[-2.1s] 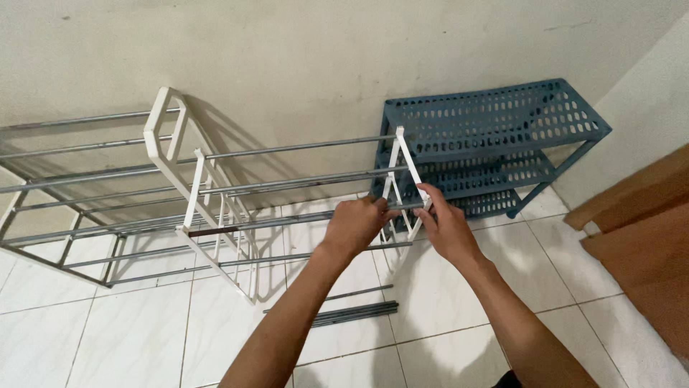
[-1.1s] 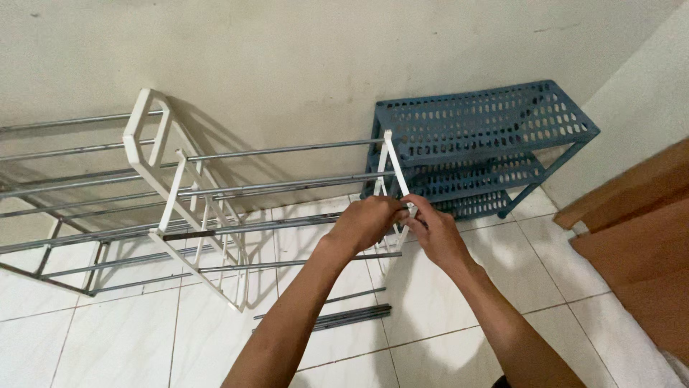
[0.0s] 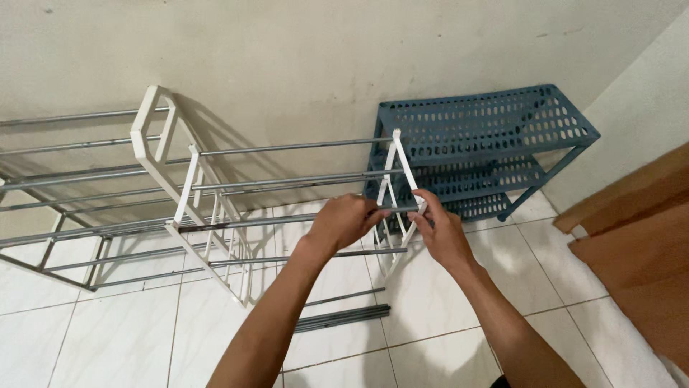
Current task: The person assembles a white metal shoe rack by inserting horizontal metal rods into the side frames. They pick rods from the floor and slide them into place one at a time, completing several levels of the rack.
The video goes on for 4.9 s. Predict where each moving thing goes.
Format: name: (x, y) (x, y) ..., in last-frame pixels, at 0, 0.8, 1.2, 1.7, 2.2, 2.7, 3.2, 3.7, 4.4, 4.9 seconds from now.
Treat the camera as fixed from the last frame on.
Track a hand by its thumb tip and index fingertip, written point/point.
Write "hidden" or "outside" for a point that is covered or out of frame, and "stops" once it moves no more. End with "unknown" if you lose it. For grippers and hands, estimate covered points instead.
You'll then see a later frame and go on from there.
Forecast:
left hand: (387, 216)/(370, 217) (385, 217)/(368, 222) (387, 217)/(368, 221) (387, 218)/(368, 219) (393, 209)/(378, 215) (388, 206)/(376, 206) (330, 214)/(331, 191) (191, 272)/(154, 235) (195, 264)/(194, 268) (196, 264)/(194, 269)
right hand: (411, 216)/(414, 191) (409, 216)/(413, 187) (409, 216)/(415, 187) (412, 217)/(416, 186) (410, 215)/(418, 186) (412, 217)/(423, 198) (412, 218)/(423, 201) (392, 224)/(413, 192) (228, 254)/(234, 240) (231, 248)/(248, 244)

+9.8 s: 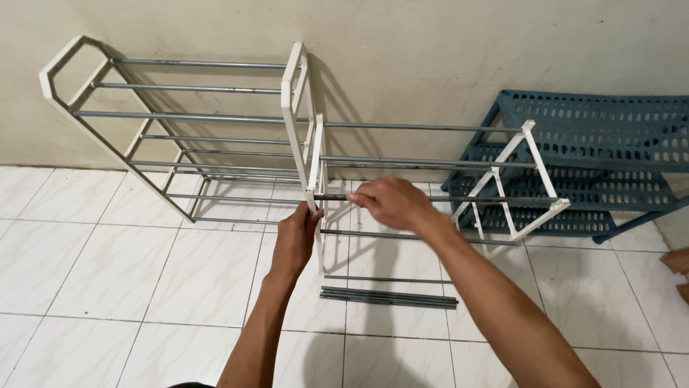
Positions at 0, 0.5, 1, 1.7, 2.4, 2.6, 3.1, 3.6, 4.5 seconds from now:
right hand: (350, 199)/(364, 212) (350, 200)/(361, 195) (347, 203)/(362, 202) (350, 202)/(360, 206) (348, 202)/(360, 208) (343, 208)/(352, 196) (346, 202)/(356, 210) (344, 204)/(362, 206) (340, 201)/(348, 207)

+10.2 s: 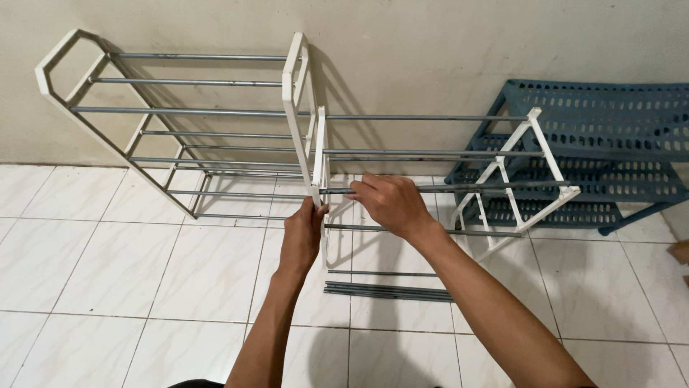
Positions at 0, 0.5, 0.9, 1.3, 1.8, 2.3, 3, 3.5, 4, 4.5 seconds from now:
gray metal rod with a dark worn end: (444, 188) (442, 189) (445, 189) (440, 189) (440, 190) (440, 191) (442, 189) (439, 190) (468, 179) (465, 190)
left hand: (324, 206)/(320, 207) (324, 206)/(320, 210) (325, 208)/(322, 207) (322, 207)/(320, 206) (322, 206)/(319, 205) (322, 207)/(319, 207) (321, 206)/(318, 209) (322, 206)/(318, 208) (322, 206)/(319, 209) (330, 215)/(295, 178)
right hand: (347, 196)/(358, 192) (350, 199)/(358, 189) (352, 197)/(358, 199) (354, 198)/(356, 187) (352, 197)/(356, 193) (354, 198)/(358, 199) (355, 196)/(359, 198) (366, 199)/(372, 184) (385, 188)/(397, 186) (379, 203)/(384, 190)

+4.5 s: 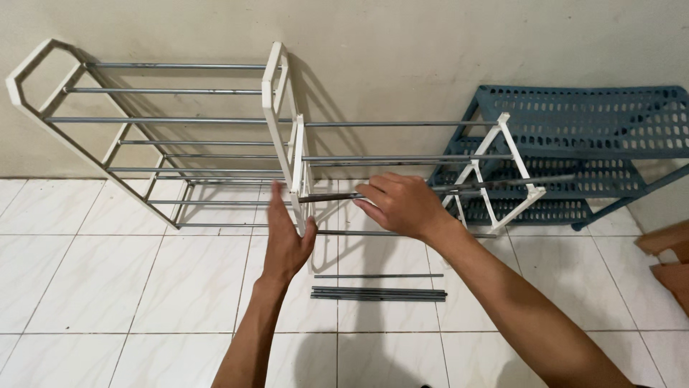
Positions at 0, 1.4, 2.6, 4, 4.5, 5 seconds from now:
gray metal rod with a dark worn end: (439, 189) (396, 283) (384, 283) hidden hidden hidden
left hand: (313, 218)/(277, 183) (353, 287)/(351, 286) (346, 288)/(349, 281) (354, 296)/(355, 277) (345, 294)/(354, 275) (356, 286)/(358, 268)
right hand: (358, 204)/(363, 191) (399, 289)/(399, 284) (393, 287)/(391, 283) (393, 291)/(394, 272) (430, 283)/(442, 277) (428, 271)/(435, 262)

